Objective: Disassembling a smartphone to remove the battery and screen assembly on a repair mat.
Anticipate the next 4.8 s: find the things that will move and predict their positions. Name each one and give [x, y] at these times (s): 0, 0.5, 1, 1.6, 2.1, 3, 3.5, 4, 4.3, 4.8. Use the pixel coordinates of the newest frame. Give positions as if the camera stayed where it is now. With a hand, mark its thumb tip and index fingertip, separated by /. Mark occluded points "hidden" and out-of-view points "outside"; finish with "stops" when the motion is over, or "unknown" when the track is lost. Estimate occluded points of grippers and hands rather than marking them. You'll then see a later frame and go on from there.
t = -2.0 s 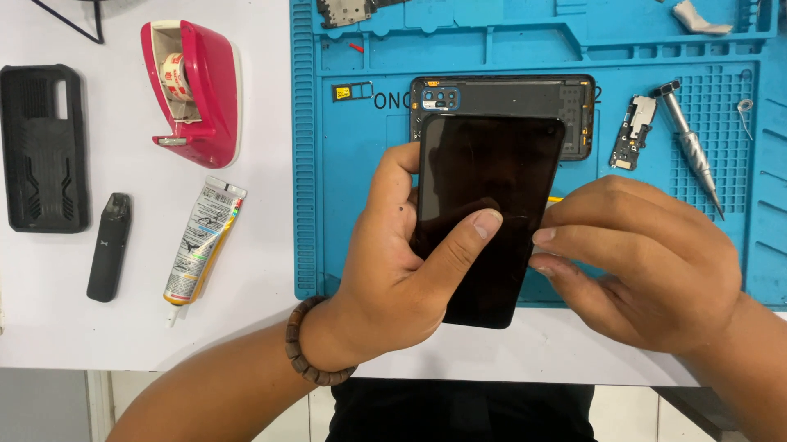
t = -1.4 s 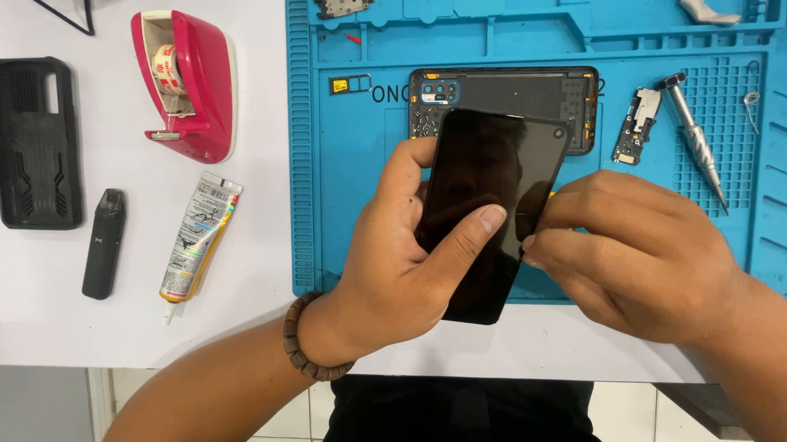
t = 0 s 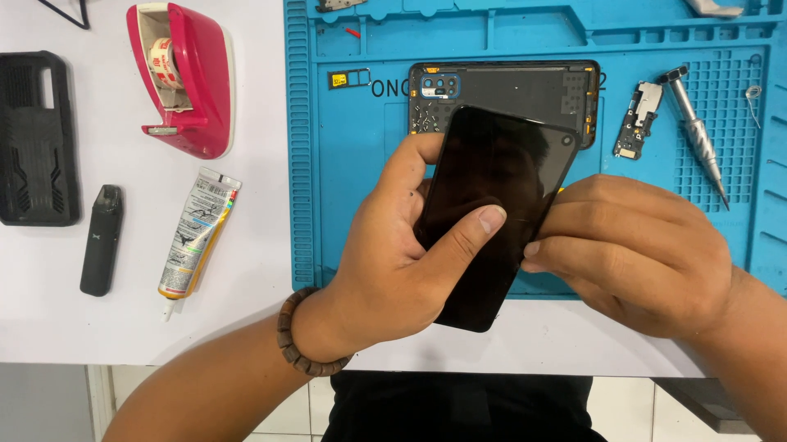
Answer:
left hand: [494, 213]/[480, 163] [495, 211]/[478, 162] [491, 211]/[473, 164] [487, 201]/[468, 154] [491, 209]/[474, 154] [488, 207]/[479, 159] stops
right hand: [539, 252]/[533, 250] [535, 249]/[532, 251] [548, 248]/[531, 248] [528, 256]/[530, 259] [553, 232]/[538, 233] [559, 226]/[552, 231] [540, 231]/[536, 227] [553, 236]/[546, 234] [550, 242]/[553, 234] [547, 251]/[563, 237]

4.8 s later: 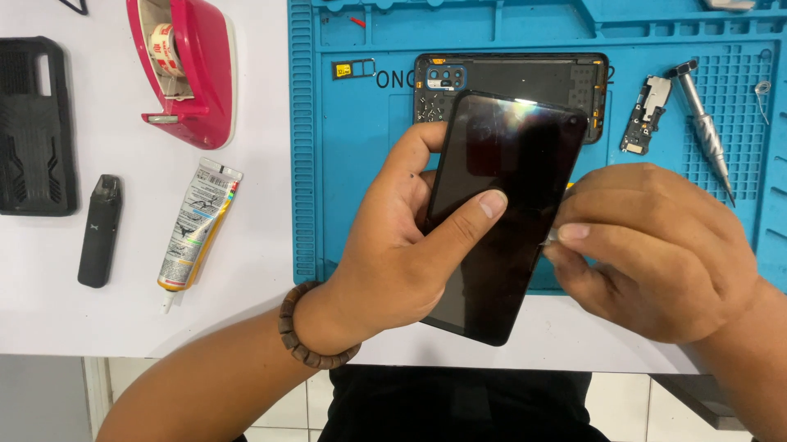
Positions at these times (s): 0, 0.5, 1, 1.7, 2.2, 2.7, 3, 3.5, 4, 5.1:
smartphone screen and frame assembly: [502, 216] [499, 214] [503, 218] [500, 217] [500, 224] [499, 226] [507, 228] [505, 229] [502, 225] [491, 205]
left hand: [496, 198]/[489, 150] [495, 196]/[484, 154] [495, 200]/[488, 159] [494, 196]/[490, 146] [490, 198]/[486, 153] [490, 197]/[485, 152] [495, 204]/[490, 154] [494, 203]/[486, 153] [486, 201]/[479, 150] [482, 178]/[481, 129]
right hand: [557, 245]/[574, 231] [559, 232]/[557, 235] [567, 247]/[566, 237] [580, 230]/[557, 237] [572, 238]/[565, 236] [566, 260]/[567, 246] [573, 267]/[571, 256] [573, 278]/[569, 265] [573, 274]/[567, 272] [535, 298]/[553, 249]

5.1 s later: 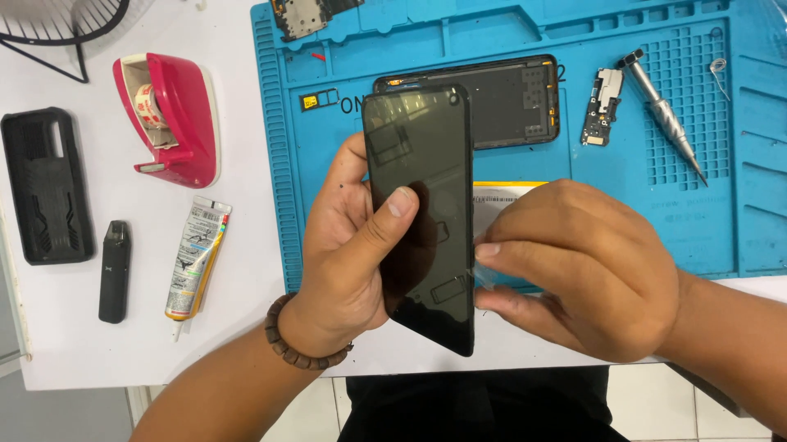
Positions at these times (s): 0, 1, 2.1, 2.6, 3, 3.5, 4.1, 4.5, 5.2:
smartphone screen and frame assembly: [424, 216] [378, 167] [352, 183] [417, 190] [430, 216] [432, 234] [430, 232] [422, 227] [419, 225]
left hand: [407, 194]/[411, 147] [357, 161]/[336, 78] [279, 141]/[406, 92] [432, 202]/[414, 133] [459, 245]/[428, 180] [450, 281]/[428, 200] [457, 279]/[419, 204] [462, 278]/[425, 192] [465, 277]/[417, 196]
right hand: [482, 298]/[489, 250] [567, 217]/[608, 243] [532, 184]/[534, 178] [515, 243]/[523, 218] [490, 295]/[495, 257] [472, 332]/[477, 288] [472, 321]/[479, 288] [474, 308]/[486, 284] [486, 299]/[482, 285]

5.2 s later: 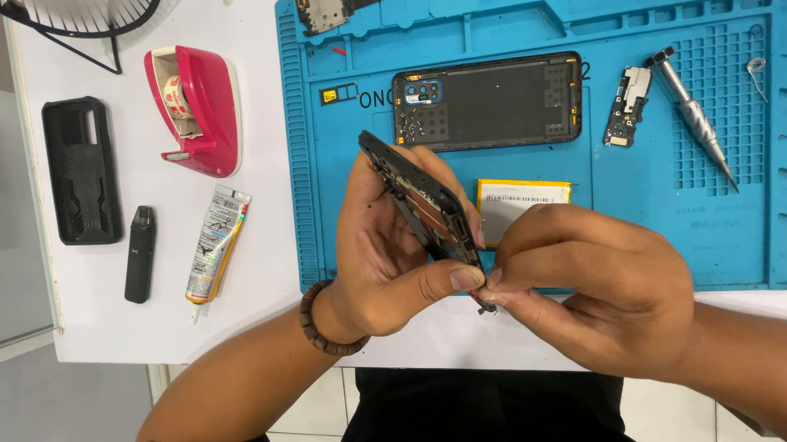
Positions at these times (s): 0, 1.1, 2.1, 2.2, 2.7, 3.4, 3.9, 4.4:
smartphone screen and frame assembly: [433, 219] [427, 216] [399, 207] [391, 198] [382, 231] [428, 202] [423, 205] [423, 209]
left hand: [477, 272]/[432, 190] [477, 259]/[419, 179] [436, 222]/[382, 164] [413, 209]/[372, 147] [367, 220]/[422, 148] [455, 210]/[422, 142] [449, 214]/[416, 147] [452, 218]/[413, 158]
right hand: [497, 296]/[494, 282] [509, 257]/[510, 258] [506, 284]/[496, 278] [513, 292]/[505, 285] [520, 278]/[546, 263] [503, 251]/[509, 231] [512, 236]/[500, 232] [501, 258]/[487, 246]

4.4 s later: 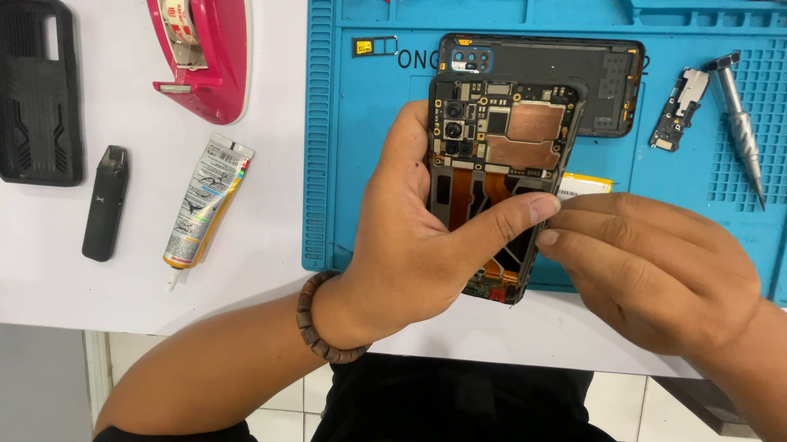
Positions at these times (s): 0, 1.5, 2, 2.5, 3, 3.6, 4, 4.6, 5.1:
smartphone screen and frame assembly: [499, 190] [505, 205] [511, 208] [511, 206] [515, 203] [513, 199] [516, 199] [512, 200] [516, 209]
left hand: [541, 204]/[491, 130] [549, 217]/[523, 135] [551, 219]/[523, 132] [553, 221]/[527, 133] [559, 223]/[525, 130] [553, 215]/[522, 118] [553, 215]/[526, 120] [550, 206]/[523, 127] [553, 217]/[533, 135]
right hand: [564, 254]/[548, 240] [565, 267]/[543, 255] [574, 271]/[547, 255] [578, 269]/[550, 256] [577, 270]/[554, 263] [559, 263]/[545, 247] [581, 256]/[563, 254] [581, 258]/[557, 243] [582, 259]/[568, 247]

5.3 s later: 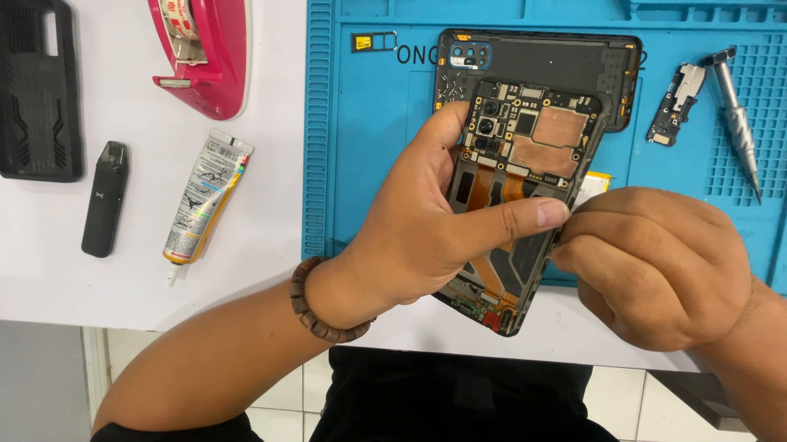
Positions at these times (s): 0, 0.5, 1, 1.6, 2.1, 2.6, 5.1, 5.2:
smartphone screen and frame assembly: [518, 204] [510, 199] [496, 182] [482, 194] [489, 214] [506, 185] [549, 249] [537, 238]
left hand: [555, 210]/[535, 131] [544, 203]/[525, 119] [527, 185]/[501, 100] [509, 191]/[505, 97] [525, 213]/[523, 107] [522, 204]/[507, 125] [589, 265]/[578, 149] [582, 245]/[566, 122]
right hand: [590, 258]/[571, 247] [586, 255]/[569, 257] [586, 255]/[561, 266] [684, 233]/[639, 226] [755, 286]/[730, 300] unknown

